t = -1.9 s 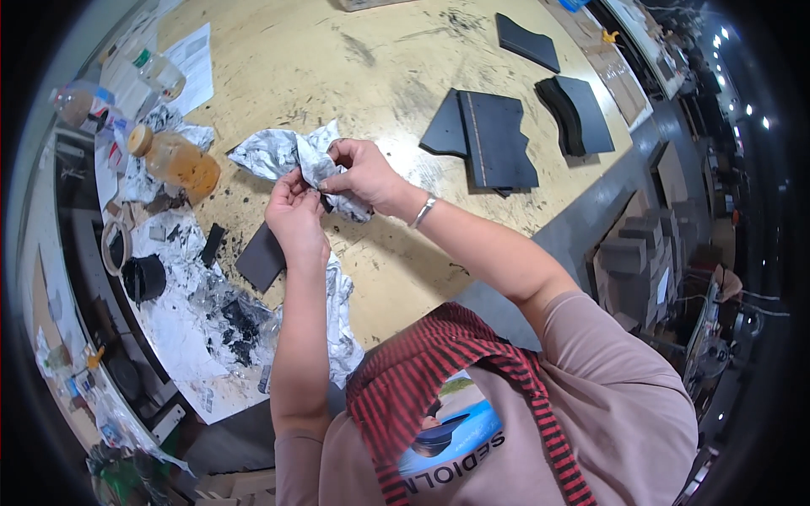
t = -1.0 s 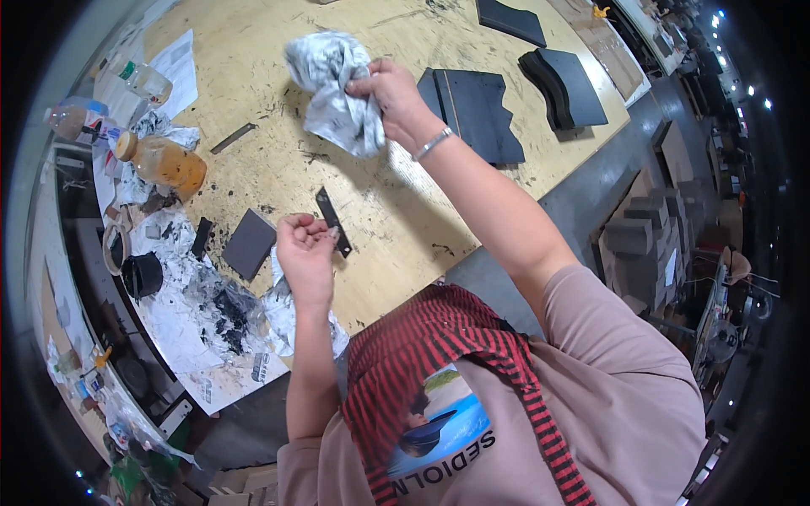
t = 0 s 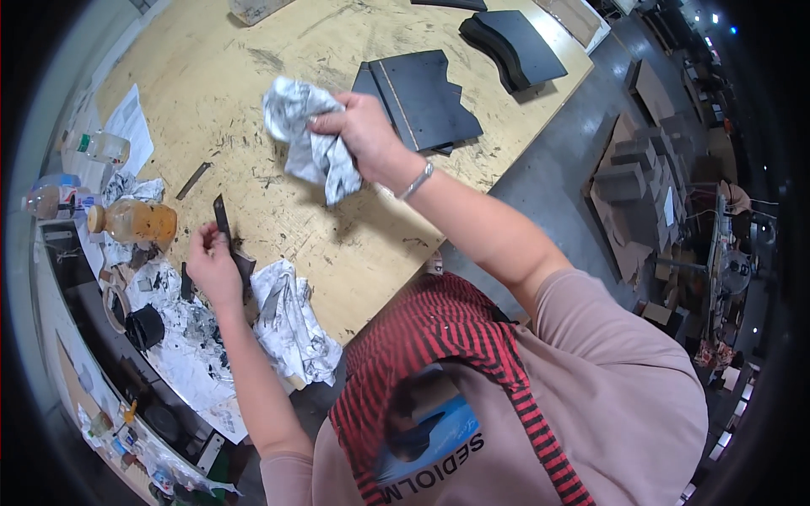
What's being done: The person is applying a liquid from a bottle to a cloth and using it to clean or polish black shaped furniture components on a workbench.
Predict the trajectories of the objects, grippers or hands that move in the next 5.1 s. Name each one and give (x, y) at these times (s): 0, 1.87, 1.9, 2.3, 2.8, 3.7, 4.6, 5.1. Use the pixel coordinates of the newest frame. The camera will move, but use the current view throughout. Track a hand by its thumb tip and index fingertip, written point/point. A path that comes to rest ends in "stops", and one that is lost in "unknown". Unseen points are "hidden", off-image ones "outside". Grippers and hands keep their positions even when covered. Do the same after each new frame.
heavily stained white rag: (310, 137) (280, 152) stops
plastic bottle of amber liquid: (135, 221) (135, 221) (135, 221) (135, 221) (137, 223) (317, 135) (333, 122) (373, 91)
black curved-edge panel: (427, 99) (428, 131) (427, 133) (408, 117) (406, 119) (403, 120) (407, 116) (407, 125)
left hand: (229, 237)/(219, 223) (380, 146)/(382, 140) (378, 148)/(382, 142) (329, 179)/(326, 172) (149, 227)/(127, 245) (287, 172)/(289, 120) (312, 145)/(333, 101) (356, 105)/(378, 70)
right hand: (309, 124)/(306, 116) (458, 98)/(448, 102) (456, 98)/(447, 103) (441, 82)/(436, 90) (442, 90)/(444, 85) (419, 157)/(389, 93) (417, 141)/(398, 84) (450, 113)/(456, 96)

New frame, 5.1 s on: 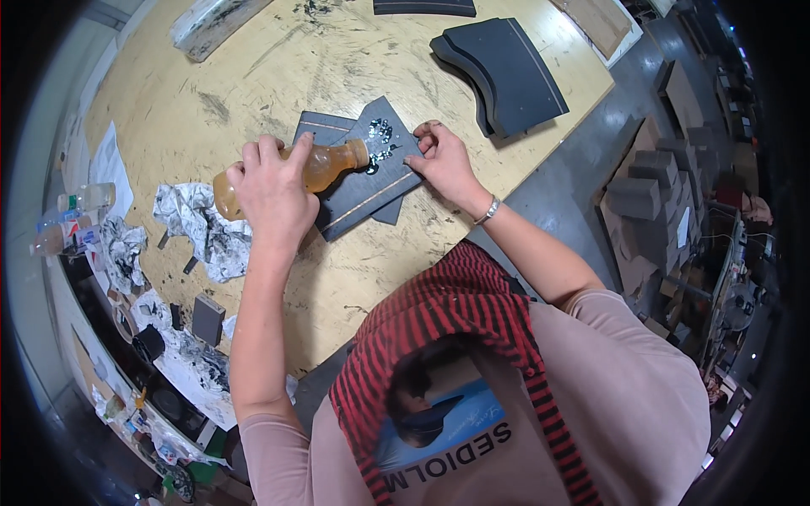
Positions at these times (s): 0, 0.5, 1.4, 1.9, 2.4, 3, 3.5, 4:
heavily stained white rag: (206, 228) (206, 228) (211, 236) (220, 233) (319, 137) (353, 103) (355, 107) (339, 110)
plastic bottle of amber liquid: (294, 175) (196, 212) (132, 279) stops
black curved-edge panel: (359, 175) (360, 169) (354, 173) (354, 170) (395, 162) (386, 163) (380, 157) (372, 165)
left hand: (284, 184)/(305, 137) (206, 236)/(176, 199) (210, 231)/(192, 222) (159, 234)/(156, 225) (378, 183)/(389, 156) (372, 151)/(386, 127) (351, 169)/(362, 147) (354, 154)/(369, 130)
right hand: (407, 161)/(418, 137) (416, 160)/(422, 141) (408, 154)/(419, 141) (406, 156)/(416, 140) (397, 157)/(409, 144) (396, 158)/(404, 148) stops

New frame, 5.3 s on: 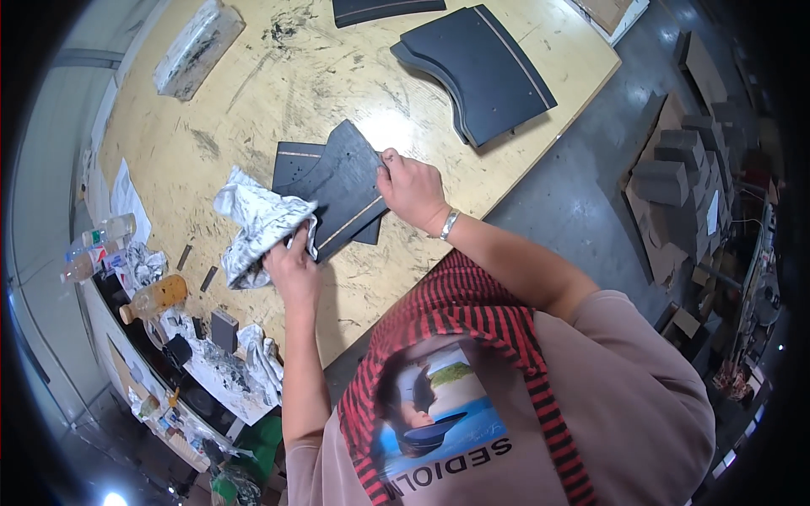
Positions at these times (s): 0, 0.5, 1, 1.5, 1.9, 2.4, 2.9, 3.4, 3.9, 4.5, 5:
heavily stained white rag: (262, 224) (264, 242) (218, 244) (198, 237) (203, 250) stops
black curved-edge panel: (339, 192) (344, 186) (328, 196) (332, 195) (328, 201) (329, 214) (383, 196) (330, 212) (342, 232) (307, 218) (314, 214)
left hand: (306, 237)/(310, 211) (310, 215)/(314, 184) (249, 218)/(248, 195) (239, 251)/(223, 230) (299, 239)/(298, 232) (276, 261)/(283, 258) (294, 225)/(290, 206) (300, 241)/(305, 237) (325, 227)/(317, 227) (277, 257)/(278, 244) (290, 265)/(294, 248)
right hand: (380, 172)/(385, 162) (379, 172)/(385, 163) (382, 171)/(389, 165) (381, 166)/(389, 157) (375, 168)/(374, 165) (380, 145)/(376, 163) (355, 257)/(355, 287) (366, 190)/(347, 207) (356, 211)/(352, 213) (372, 151)/(365, 167) (366, 176)/(355, 181)

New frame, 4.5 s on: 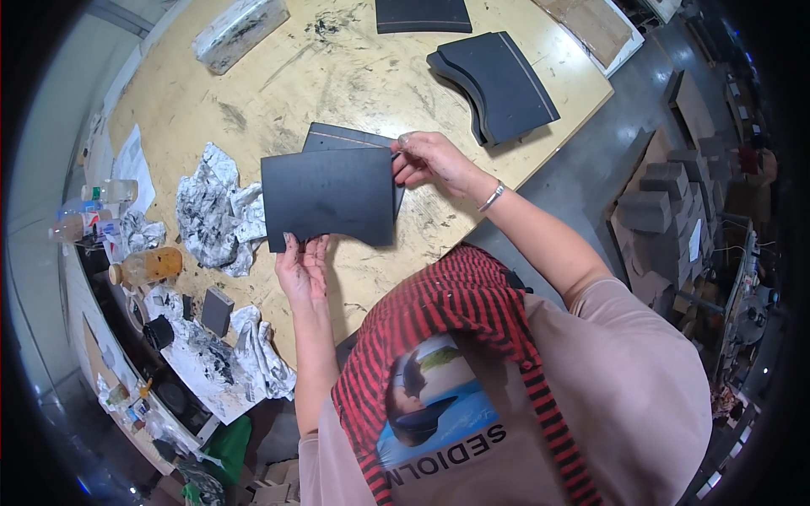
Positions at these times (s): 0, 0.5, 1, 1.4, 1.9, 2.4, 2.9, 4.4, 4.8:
plastic bottle of amber liquid: (148, 267) (148, 267) (148, 267) (148, 267) (149, 266) (196, 229) (288, 219) (144, 258) (149, 272)
black curved-edge panel: (329, 196) (336, 194) (361, 186) (360, 184) (370, 172) stops
left hand: (290, 232)/(293, 221) (303, 241)/(307, 228) (326, 236)/(313, 218) (284, 219)/(288, 213) (155, 268)/(144, 274) (208, 248)/(179, 218) (285, 227)/(307, 191) (153, 254)/(125, 248) (164, 279)/(149, 285)
right hand: (402, 141)/(391, 156) (392, 163)/(379, 168) (411, 153)/(402, 158) (397, 174)/(386, 171) (404, 167)/(395, 167) (400, 168)/(393, 165) (393, 171)/(387, 165) (402, 167)/(394, 165) (404, 168)/(399, 164)

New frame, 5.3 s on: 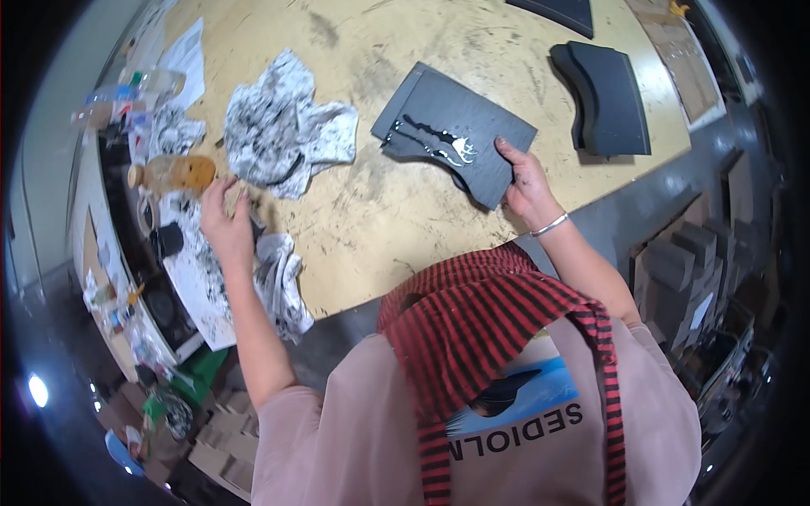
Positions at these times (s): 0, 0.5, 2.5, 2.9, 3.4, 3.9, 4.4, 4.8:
lightly stained white rag: (281, 285) (284, 281) (410, 143) (384, 113) (380, 107) (375, 148) (327, 133) (324, 135)
left hand: (247, 201)/(239, 190) (264, 286)/(261, 279) (442, 168)/(461, 144) (436, 135)/(464, 110) (421, 130)/(446, 104) (406, 163)/(421, 134) (351, 134)/(353, 115) (345, 142)/(353, 113)

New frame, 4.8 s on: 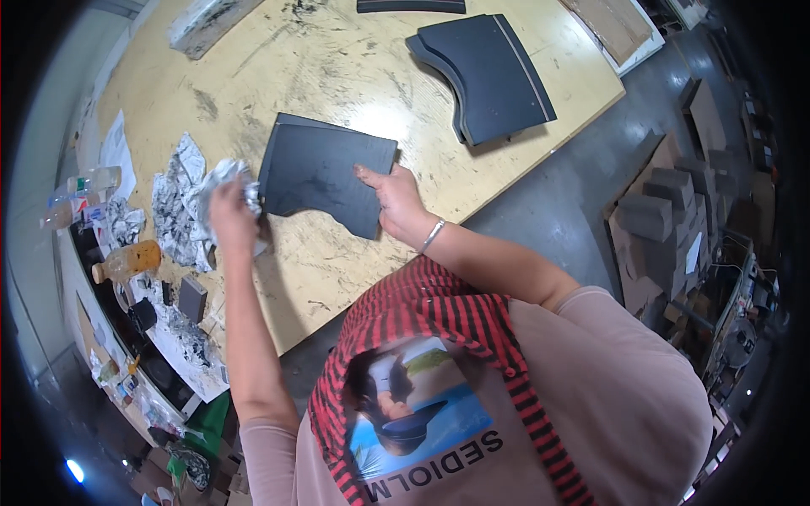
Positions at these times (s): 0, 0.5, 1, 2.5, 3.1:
lightly stained white rag: (228, 200) (250, 189) (289, 188) (219, 259) (154, 208)
black curved-edge panel: (329, 173) (336, 169) (344, 161) (325, 158) (336, 163)
left hand: (246, 202)/(245, 175) (297, 184)/(293, 175) (328, 178)/(317, 167) (179, 283)/(182, 271) (107, 277)/(108, 256)
right hand: (358, 165)/(356, 161) (361, 164)/(359, 158) (362, 165)/(361, 160) (366, 169)/(365, 187) (374, 216)/(384, 235)

